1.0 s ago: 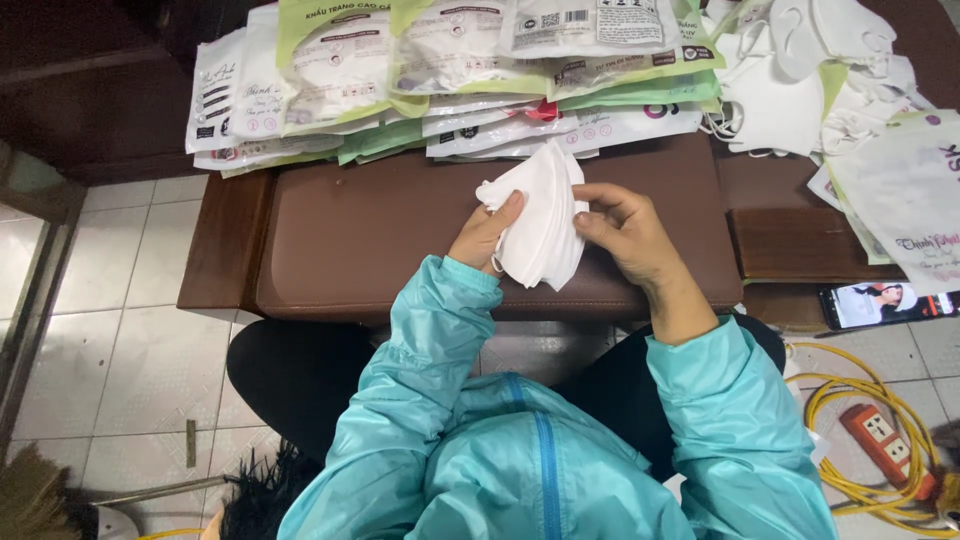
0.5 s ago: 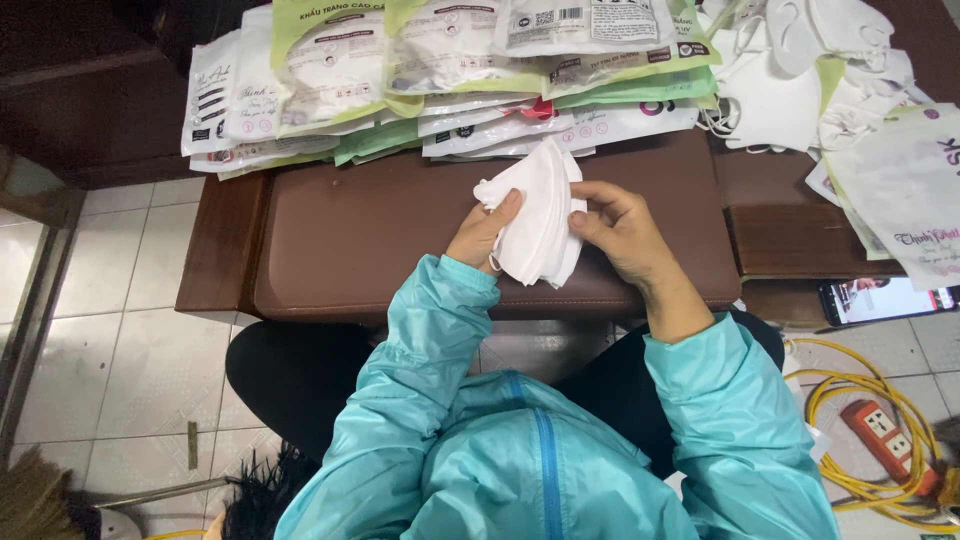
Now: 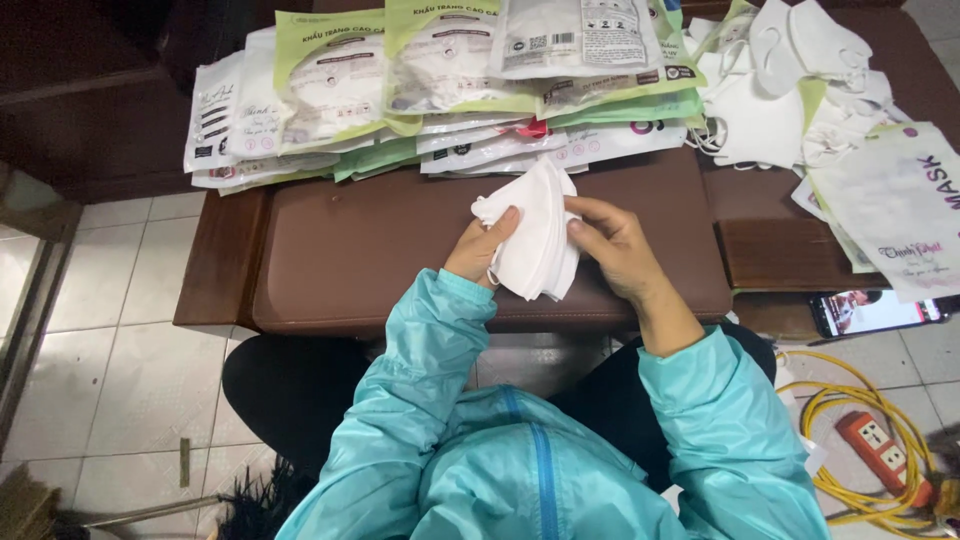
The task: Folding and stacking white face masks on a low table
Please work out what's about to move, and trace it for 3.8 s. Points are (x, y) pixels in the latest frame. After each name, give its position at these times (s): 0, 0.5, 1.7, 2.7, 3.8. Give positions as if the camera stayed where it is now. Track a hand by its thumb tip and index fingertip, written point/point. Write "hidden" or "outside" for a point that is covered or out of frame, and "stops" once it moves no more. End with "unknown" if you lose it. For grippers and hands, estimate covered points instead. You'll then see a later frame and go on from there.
left hand: (521, 202)/(531, 197) (522, 202)/(531, 200) (522, 202)/(532, 199) (534, 215)/(513, 192) (542, 251)/(524, 206)
right hand: (566, 228)/(563, 200) (570, 225)/(561, 202) (567, 231)/(567, 190) (556, 243)/(561, 192) (570, 248)/(560, 221)

